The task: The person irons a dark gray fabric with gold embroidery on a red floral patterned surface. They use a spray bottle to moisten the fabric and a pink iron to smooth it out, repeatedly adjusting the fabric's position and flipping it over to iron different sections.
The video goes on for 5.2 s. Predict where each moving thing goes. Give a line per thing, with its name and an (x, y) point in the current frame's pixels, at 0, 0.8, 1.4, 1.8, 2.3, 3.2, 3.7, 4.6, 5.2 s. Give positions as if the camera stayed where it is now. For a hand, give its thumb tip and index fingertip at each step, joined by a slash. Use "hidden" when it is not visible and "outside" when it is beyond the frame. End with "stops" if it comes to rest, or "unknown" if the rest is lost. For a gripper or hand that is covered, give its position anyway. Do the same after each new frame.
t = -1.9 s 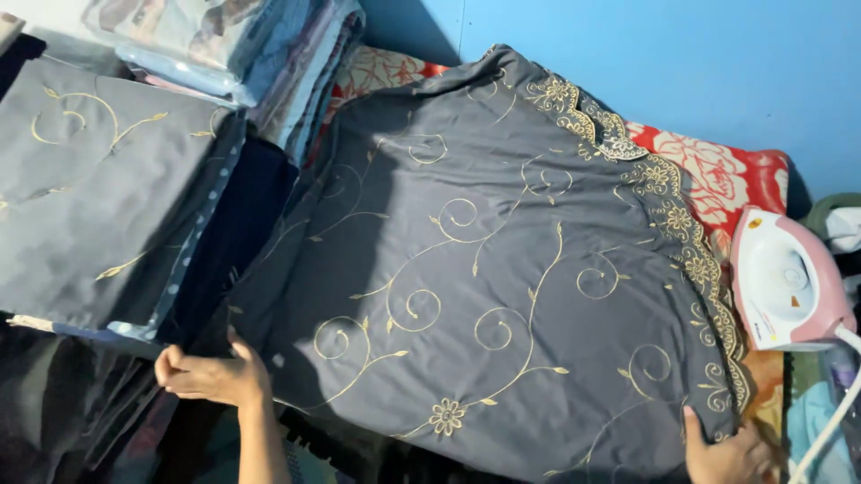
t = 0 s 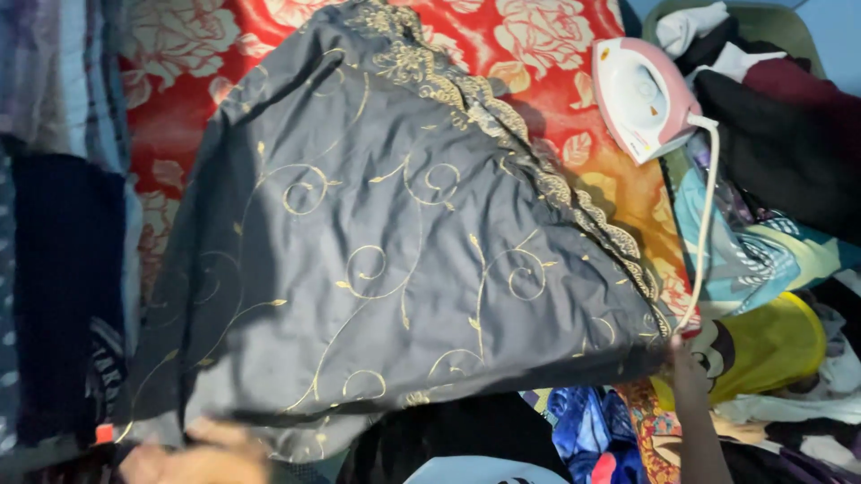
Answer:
dark gray fabric with gold embroidery: (383, 255) (369, 221) (368, 216) (389, 211) (373, 234) (413, 229) (407, 198) (407, 228) (398, 234)
left hand: (190, 433)/(150, 438) (505, 304)/(485, 254) (482, 166)/(515, 126) (490, 144)/(501, 136) (526, 145)/(526, 121) (246, 229)/(226, 214) (258, 182)/(230, 159) (281, 154)/(265, 119) (255, 247)/(235, 212)
right hand: (678, 341)/(669, 352) (650, 267)/(650, 258) (641, 345)/(643, 340) (698, 322)/(703, 320) (668, 295)/(691, 290) (413, 68)/(416, 60) outside (491, 129)/(489, 104) (587, 289)/(610, 262)

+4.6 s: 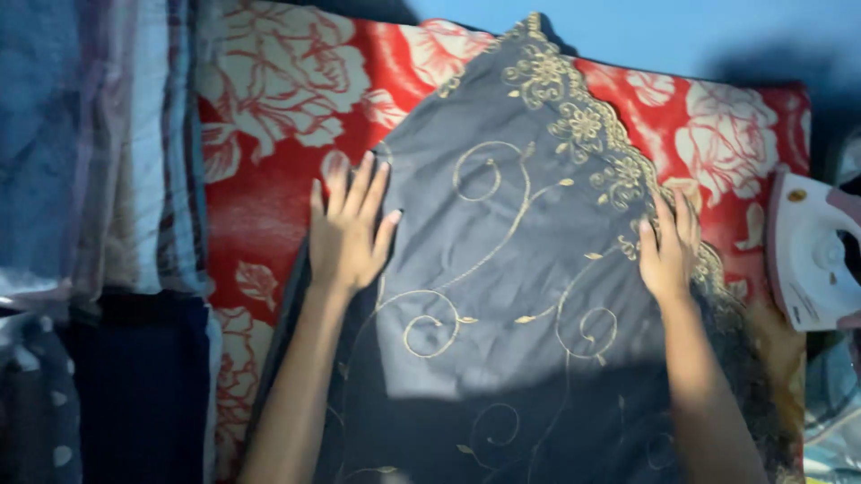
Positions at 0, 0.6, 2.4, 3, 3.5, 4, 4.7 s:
dark gray fabric with gold embroidery: (511, 316) (495, 320) (487, 292) (473, 314) stops
left hand: (398, 216)/(387, 165) (346, 334)/(329, 289) outside/(611, 476) outside (345, 450)/(329, 434) (339, 423)/(307, 415) (335, 410)/(301, 404)
right hand: (643, 222)/(653, 192) (685, 425)/(720, 404) outside (557, 471)/(572, 464) outside/(596, 466) (648, 482)/(652, 478) outside

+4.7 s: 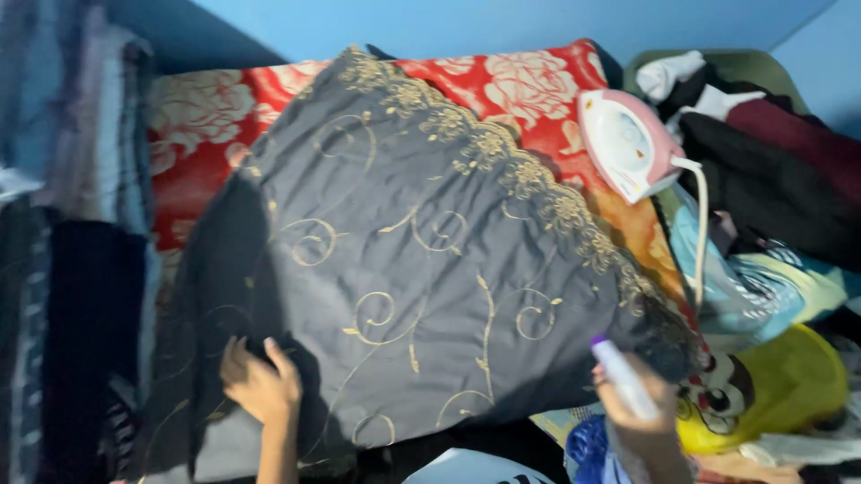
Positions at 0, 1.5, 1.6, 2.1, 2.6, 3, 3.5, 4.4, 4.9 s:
pink and white iron: (630, 144) (565, 199) (509, 249) (556, 285) (616, 330) (338, 277) (266, 260) (245, 265) (300, 263)
clear purple spray bottle: (628, 397) hidden (692, 194) stops
left hand: (270, 344)/(243, 341) (266, 345)/(218, 336) (257, 338)/(213, 325) (243, 329)/(214, 308) (236, 331)/(210, 311) (217, 335)/(193, 316) (212, 337)/(189, 318) (207, 341)/(181, 322) (207, 342)/(196, 318)
right hand: (609, 381)/(608, 363) (573, 207)/(576, 171) (517, 244)/(515, 207) unknown

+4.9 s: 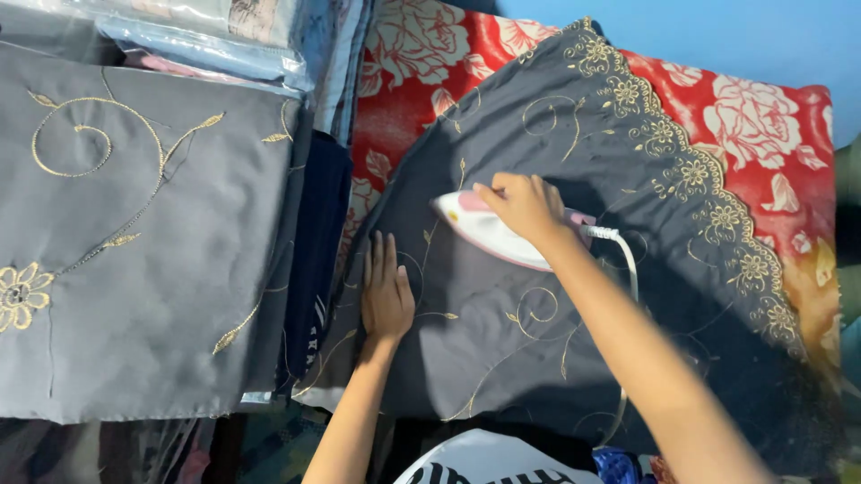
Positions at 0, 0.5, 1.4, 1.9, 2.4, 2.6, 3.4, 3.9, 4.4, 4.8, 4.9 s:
pink and white iron: (509, 229) (520, 272) (607, 259) (633, 308) (624, 310) (631, 334) (625, 325) (704, 369) (729, 343) (722, 319) (728, 309)
left hand: (401, 266)/(392, 237) (404, 265)/(396, 238) (430, 263)/(405, 232) (513, 271)/(501, 231) (515, 271)/(502, 231) (516, 270)/(503, 231) stops
right hand: (479, 197)/(495, 207) (497, 262)/(506, 269) (601, 226)/(605, 242) (625, 278)/(631, 300) (609, 279)/(618, 304) (610, 315)/(620, 326) (622, 280)/(617, 286) (727, 336)/(720, 340) (753, 304)/(746, 317) (724, 278)/(734, 295) (736, 261)/(740, 275)

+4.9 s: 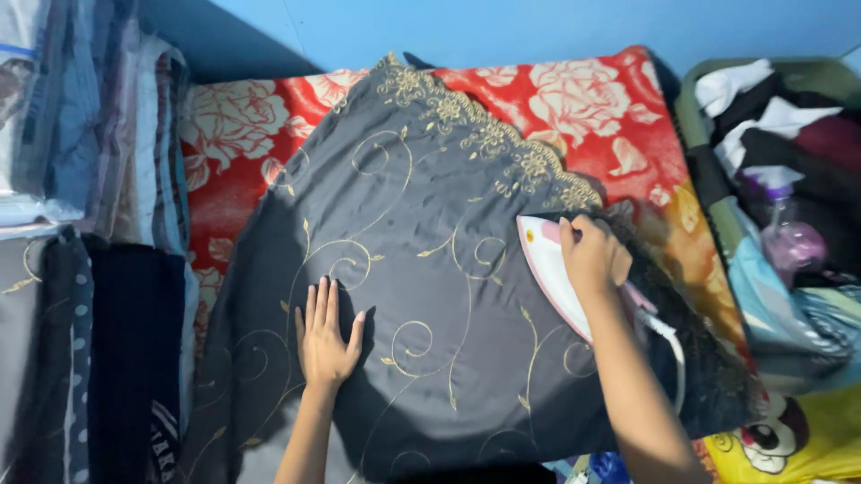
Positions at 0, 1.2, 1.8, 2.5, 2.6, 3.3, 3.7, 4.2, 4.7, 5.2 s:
pink and white iron: (574, 276) (546, 303) (568, 266) (545, 250) (535, 249) (540, 255) (521, 268) (500, 266) (488, 271) (516, 281)
right hand: (562, 226)/(573, 237) (527, 279)/(540, 292) (537, 223)/(559, 224) (512, 214)/(530, 212) (502, 212)/(519, 209) (503, 216)/(524, 216) (489, 236)/(505, 250) (468, 234)/(481, 251) (452, 246)/(468, 260) (489, 253)/(497, 263)

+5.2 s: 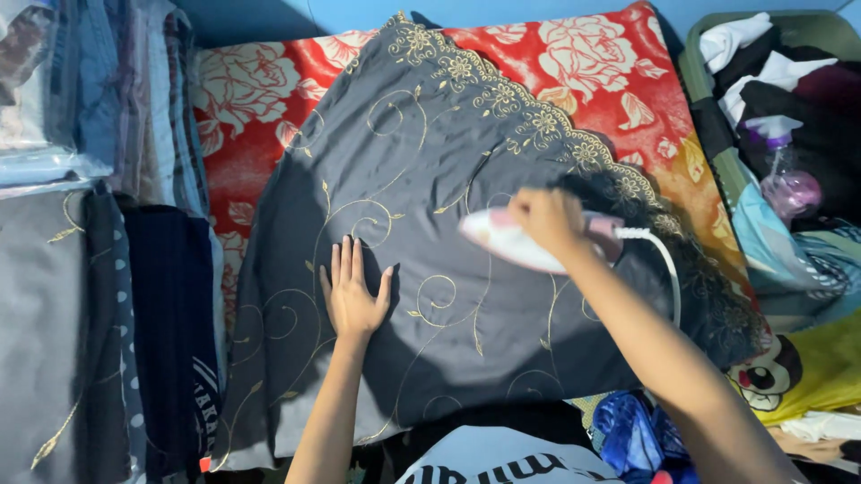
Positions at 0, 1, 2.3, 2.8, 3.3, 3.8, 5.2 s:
dark gray fabric with gold embroidery: (433, 249) (433, 249) (465, 233) (464, 238) (477, 258) (485, 262) (469, 283)
pink and white iron: (538, 238) (602, 274) (632, 312) (632, 312) (632, 312) (663, 332) (723, 155)
left hand: (392, 272)/(358, 243) (379, 277)/(351, 253) (271, 422)/(262, 429) (273, 405)/(273, 416) (270, 435)/(243, 458) (517, 326)/(508, 304) (587, 450)/(589, 449)
right hand: (516, 207)/(523, 217) (587, 230)/(599, 244) (683, 203)/(688, 211) (679, 193)/(687, 199) (685, 225)/(700, 216) (672, 339)/(674, 326) (767, 311)/(797, 314)

